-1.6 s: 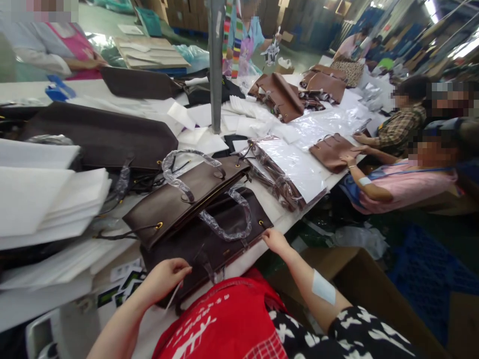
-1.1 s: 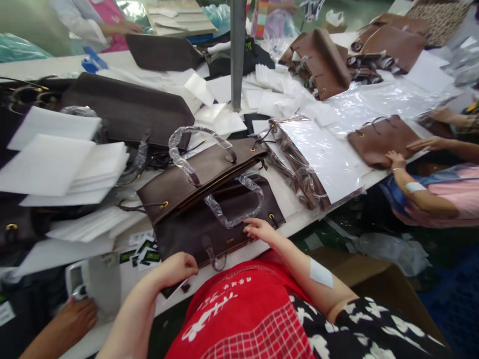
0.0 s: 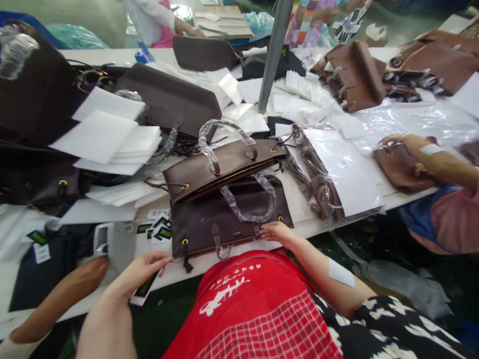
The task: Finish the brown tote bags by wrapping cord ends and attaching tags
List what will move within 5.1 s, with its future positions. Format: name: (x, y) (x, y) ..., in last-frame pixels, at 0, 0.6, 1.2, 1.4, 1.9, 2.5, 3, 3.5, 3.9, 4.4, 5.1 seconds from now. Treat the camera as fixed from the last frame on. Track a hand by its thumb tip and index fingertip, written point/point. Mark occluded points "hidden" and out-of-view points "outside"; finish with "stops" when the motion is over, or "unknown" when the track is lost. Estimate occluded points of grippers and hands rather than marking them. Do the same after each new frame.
black, green and white hang tag: (144, 288) (172, 290) (198, 266) (196, 267) (202, 267) (201, 267) (224, 257) (222, 258) (226, 245) (230, 236) (239, 238)
left hand: (175, 259)/(173, 266) (203, 269)/(199, 275) (224, 253)/(221, 257) (221, 254)/(218, 259) (223, 254)/(222, 258) (222, 254)/(222, 259) (237, 247)/(238, 250) (236, 248)/(237, 252) (241, 226)/(241, 226) (233, 231)/(236, 227) (236, 227)/(237, 229)
right hand: (261, 228)/(261, 229) (260, 238)/(259, 234) (263, 239)/(259, 236) (263, 238)/(259, 236) (261, 237)/(258, 235) (261, 237)/(258, 234) (264, 236)/(258, 233) (263, 232)/(262, 233) (270, 229)/(268, 231) (263, 229)/(259, 227) (258, 226)/(257, 227)

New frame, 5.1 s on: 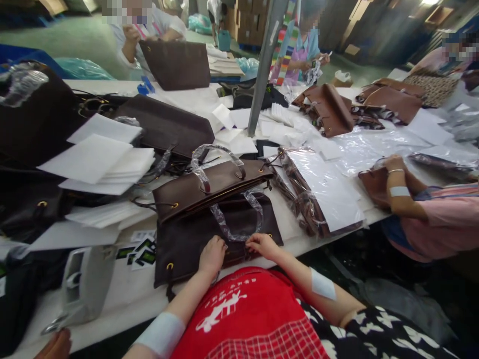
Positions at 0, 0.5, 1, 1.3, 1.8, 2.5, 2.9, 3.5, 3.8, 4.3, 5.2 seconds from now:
black, green and white hang tag: (228, 259) (234, 261) (237, 257) stops
left hand: (225, 247)/(226, 249) (239, 244)/(238, 248) (242, 243)/(241, 246) (239, 239)/(238, 244) (228, 249)/(228, 254) (234, 256)/(233, 261) (238, 256)/(239, 261) stops
right hand: (247, 245)/(246, 246) (241, 247)/(240, 248) (246, 248)/(241, 239) (247, 245)/(242, 238) (246, 246)/(242, 239) (245, 248)/(240, 242) (245, 254)/(238, 246) (245, 255)/(238, 248) (244, 255)/(238, 248) (244, 253)/(238, 247) (241, 251)/(240, 247)

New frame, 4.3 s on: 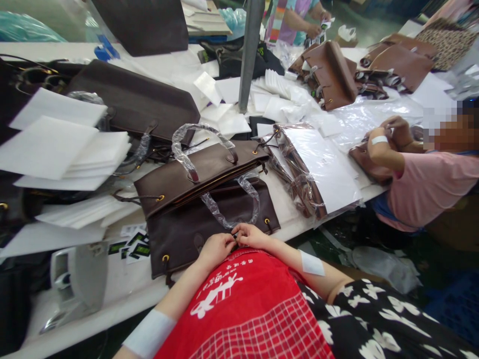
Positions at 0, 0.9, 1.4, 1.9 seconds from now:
left hand: (234, 243)/(234, 248) (236, 242)/(236, 248) (206, 231)/(208, 234) (155, 251)/(159, 251)
right hand: (241, 242)/(234, 235) (237, 240)/(236, 236) (249, 232)/(251, 240) unknown

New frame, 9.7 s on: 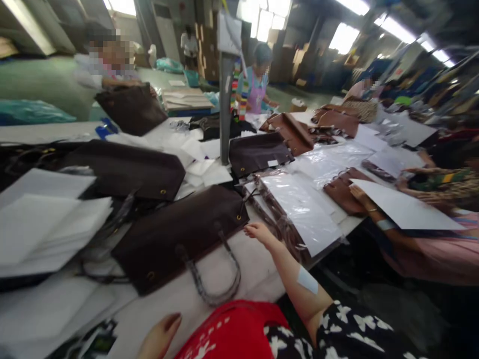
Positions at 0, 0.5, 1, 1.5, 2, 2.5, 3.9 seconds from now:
dark brown tote bag: (182, 237) (187, 235) (188, 234) (188, 241) (195, 243) stops
black, green and white hang tag: hidden (96, 358) (96, 358) (96, 358) (96, 358) (96, 358) outside
right hand: (246, 231)/(243, 232) (234, 283)/(238, 287) (233, 286)/(235, 288) (239, 295)/(239, 294) (224, 307)/(234, 299) (178, 307)/(197, 295) outside/(134, 347)

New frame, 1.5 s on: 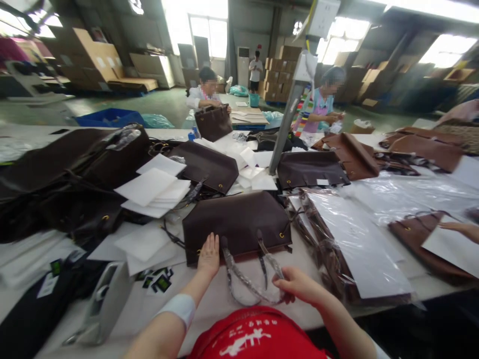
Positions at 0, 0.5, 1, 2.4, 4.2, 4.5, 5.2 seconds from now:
black, green and white hang tag: (162, 283) (162, 283) (162, 283) (163, 290) (105, 351) (104, 337) (160, 313)
left hand: (213, 252)/(218, 236) (210, 284)/(209, 261) (152, 306)/(154, 295) (156, 281)/(158, 284) (91, 334)/(96, 342) (84, 326)/(92, 330) (172, 296)/(182, 283)
right hand: (277, 286)/(276, 286) (259, 292)/(268, 292) (228, 270)/(240, 270) (190, 290)/(196, 283) unknown

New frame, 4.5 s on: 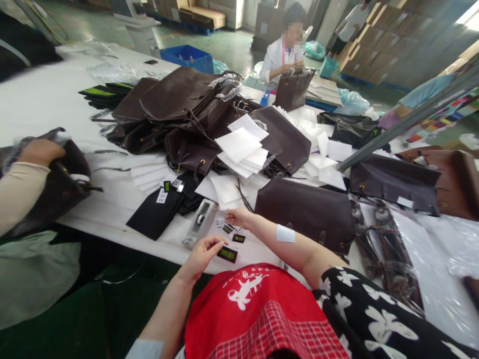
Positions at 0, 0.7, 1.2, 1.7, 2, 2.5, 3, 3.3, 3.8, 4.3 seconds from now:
black, green and white hang tag: (228, 254) (258, 255) (275, 255) (293, 266) (305, 272) (316, 253) (319, 255) (318, 266) (272, 254) (238, 263)
left hand: (225, 243)/(226, 247) (275, 249)/(277, 242) (295, 243)/(287, 246) (307, 255)/(306, 260) (320, 264)/(319, 268) (328, 241)/(326, 247) (327, 249)/(324, 248) (328, 258)/(323, 257) (287, 245)/(280, 245) (251, 252)/(245, 253)

